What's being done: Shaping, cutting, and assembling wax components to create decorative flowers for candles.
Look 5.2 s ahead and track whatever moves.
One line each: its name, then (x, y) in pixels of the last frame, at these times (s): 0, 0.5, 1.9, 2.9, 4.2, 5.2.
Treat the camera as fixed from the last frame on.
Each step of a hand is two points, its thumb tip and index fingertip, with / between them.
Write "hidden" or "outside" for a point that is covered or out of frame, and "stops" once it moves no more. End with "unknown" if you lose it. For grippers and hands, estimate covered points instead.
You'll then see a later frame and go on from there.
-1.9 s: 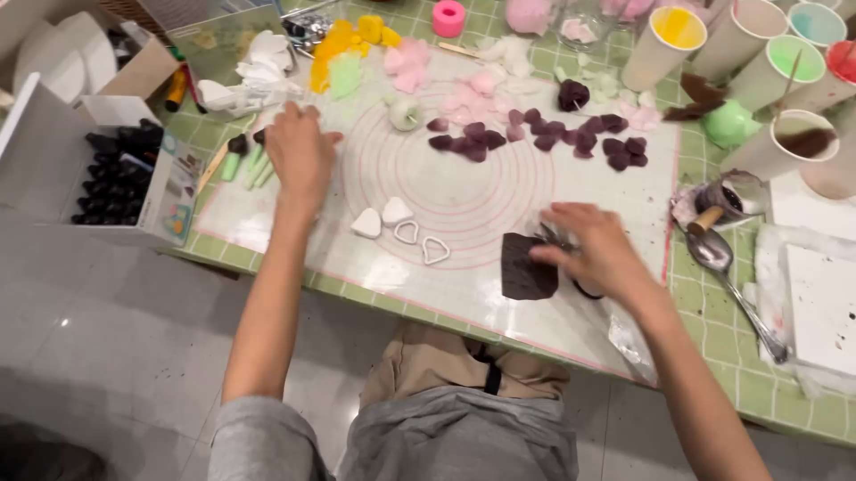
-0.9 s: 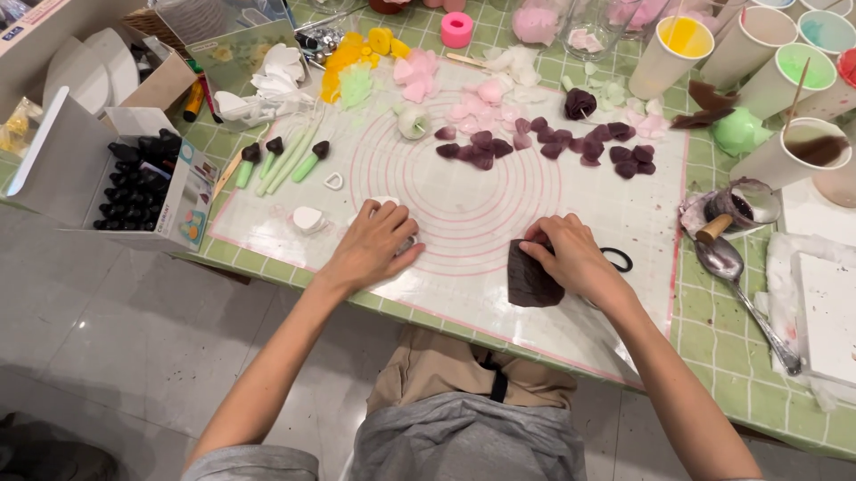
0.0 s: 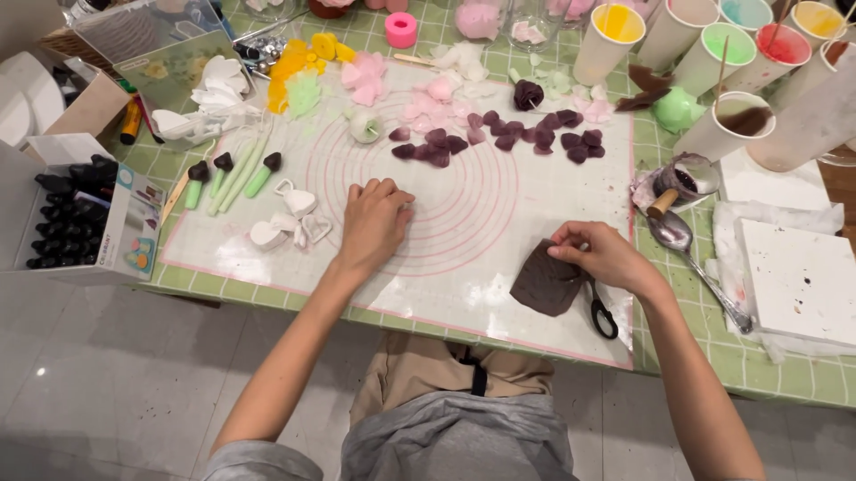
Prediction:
left hand: (409, 212)/(410, 203) (412, 215)/(417, 210) (403, 205)/(408, 209) (397, 209)/(394, 209) (463, 239)/(466, 222) (429, 148)/(429, 137)
right hand: (551, 252)/(556, 252) (557, 250)/(560, 233) (538, 246)/(535, 233) (425, 216)/(423, 212) (521, 197)/(516, 192) (586, 173)/(575, 170)

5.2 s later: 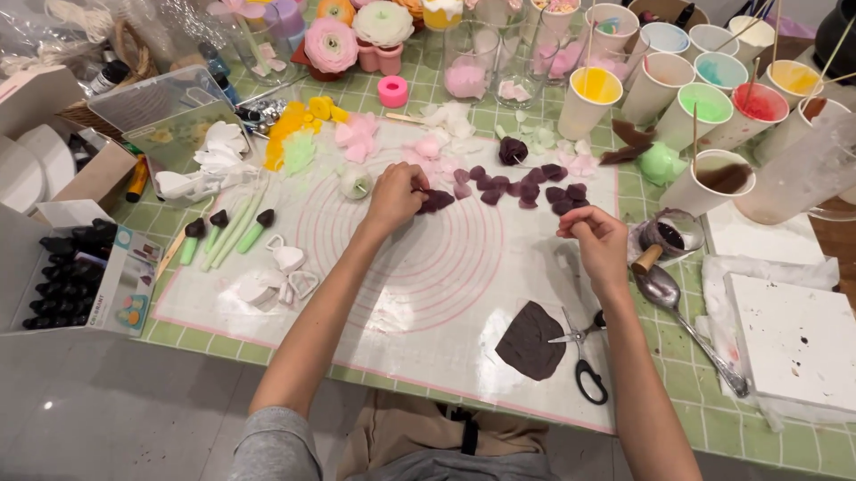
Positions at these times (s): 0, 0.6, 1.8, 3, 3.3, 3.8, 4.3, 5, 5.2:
large bunch of purple wax petals: (515, 186) (515, 186) (517, 185) (534, 190) (557, 189) stops
left hand: (422, 198)/(422, 188) (442, 199)/(447, 188) (462, 180)/(465, 177) (501, 195)/(517, 178) (555, 179)/(562, 162) (511, 193)/(514, 190) (491, 166)/(480, 155) (398, 197)/(402, 177) (392, 209)/(402, 193)
right hand: (575, 221)/(564, 219) (589, 218)/(577, 216) (603, 217)/(594, 212) (613, 216)/(603, 210) (615, 214)/(605, 209) (607, 214)/(599, 209) stops

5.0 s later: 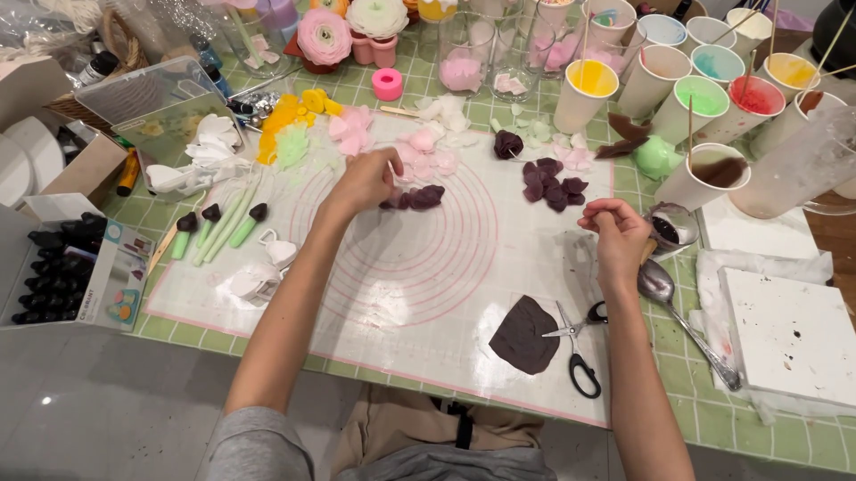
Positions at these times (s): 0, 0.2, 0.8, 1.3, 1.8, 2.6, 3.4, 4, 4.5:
metal spoon: (677, 314) (677, 314) (677, 314) (677, 314) (677, 314) (667, 297) (674, 290) (401, 230) (319, 250)
small glass cup with wooden handle: (670, 227) (670, 227) (670, 227) (670, 227) (670, 227) (666, 220) (668, 227) (610, 212) (455, 206)
small bunch of purple wax petals: (415, 198) (415, 199) (425, 195) (443, 195) (497, 176) (486, 172) stops
left hand: (390, 194)/(394, 174) (384, 207)/(394, 190) (404, 195)/(400, 183) (438, 197)/(444, 181) (494, 170)/(499, 151) (677, 357)/(683, 350) (658, 296)/(676, 279) (360, 234)/(370, 231) (264, 274)/(296, 285)
right hand: (598, 210)/(590, 206) (598, 211)/(590, 207) (600, 212)/(591, 207) (599, 210)/(590, 206) (680, 220)/(673, 223) (696, 260)/(686, 267) (686, 255)/(680, 276) (641, 245)/(624, 255) (487, 238)/(479, 244)

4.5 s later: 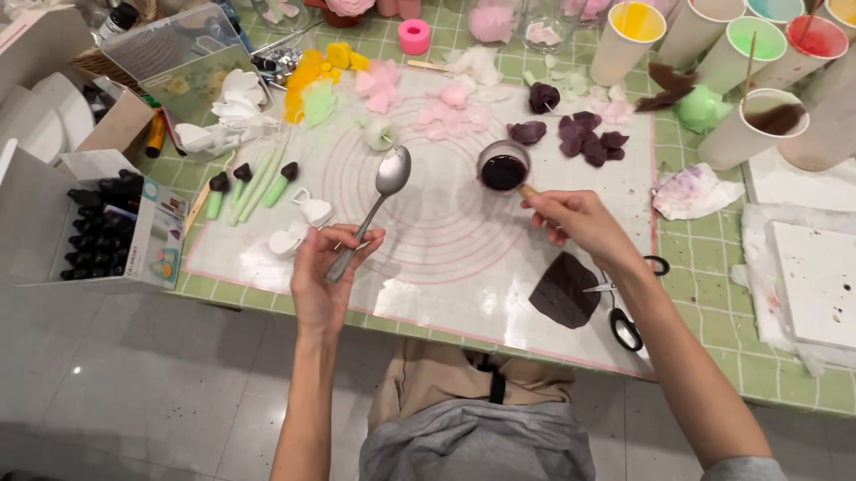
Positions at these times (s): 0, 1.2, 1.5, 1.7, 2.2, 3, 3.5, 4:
metal spoon: (373, 210) (375, 214) (381, 215) (382, 215) (381, 216) (370, 221) (381, 218) (395, 206)
small glass cup with wooden handle: (503, 167) (456, 175) (476, 174) (490, 177) (469, 186) (455, 162) (494, 163) (494, 167)
left hand: (315, 235)/(348, 246) (364, 256)/(367, 239) (370, 254)/(371, 240) (371, 254)/(371, 240) (370, 255)/(369, 240) (360, 260)/(360, 245) (370, 257)/(369, 243) (379, 241)/(372, 227)
right hand: (536, 201)/(524, 207) (486, 200)/(485, 195) (506, 202)/(504, 198) (521, 206)/(520, 200) (503, 213)/(501, 201) (485, 187)/(489, 178) (522, 192)/(528, 181) (524, 196)/(523, 191)

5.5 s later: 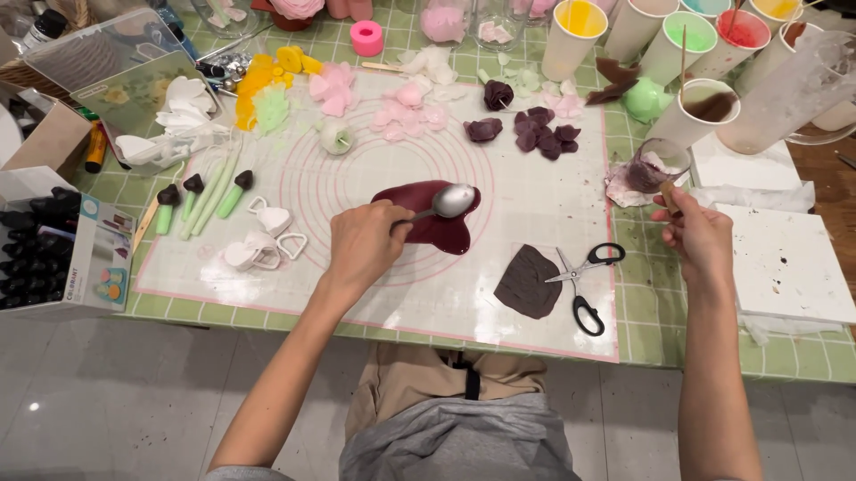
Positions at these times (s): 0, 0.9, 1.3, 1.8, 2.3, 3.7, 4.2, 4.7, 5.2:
metal spoon: (423, 214) (422, 238) (418, 259) (344, 242) (388, 220) (411, 206) (426, 226) (358, 218) (403, 255)
left hand: (405, 226)/(408, 216) (401, 247)/(405, 238) (393, 272)/(397, 261) (322, 263)/(322, 253) (372, 234)/(371, 225) (397, 221)/(397, 212) (410, 237)/(409, 228) (346, 233)/(342, 222) (381, 271)/(381, 260)
right hand: (676, 190)/(659, 197) (676, 197)/(679, 207) (650, 189)/(656, 188) (621, 188)/(626, 189) (582, 191)/(586, 190) (567, 201)/(571, 204) stops

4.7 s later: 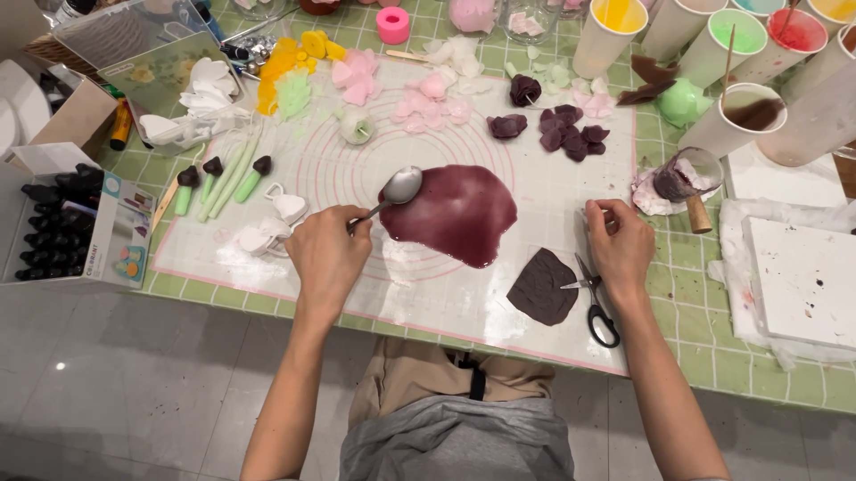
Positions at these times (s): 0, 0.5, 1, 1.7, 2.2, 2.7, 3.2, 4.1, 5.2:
metal spoon: (377, 208) (420, 249) (417, 257) (370, 252) (392, 217) (354, 207) (350, 222) (353, 227) (427, 282)
left hand: (364, 222)/(361, 212) (397, 263)/(398, 252) (392, 275)/(393, 265) (350, 274)/(349, 264) (376, 231)/(374, 221) (336, 225)/(333, 214) (333, 241)/(329, 230) (335, 246)/(330, 234) (407, 300)/(409, 287)

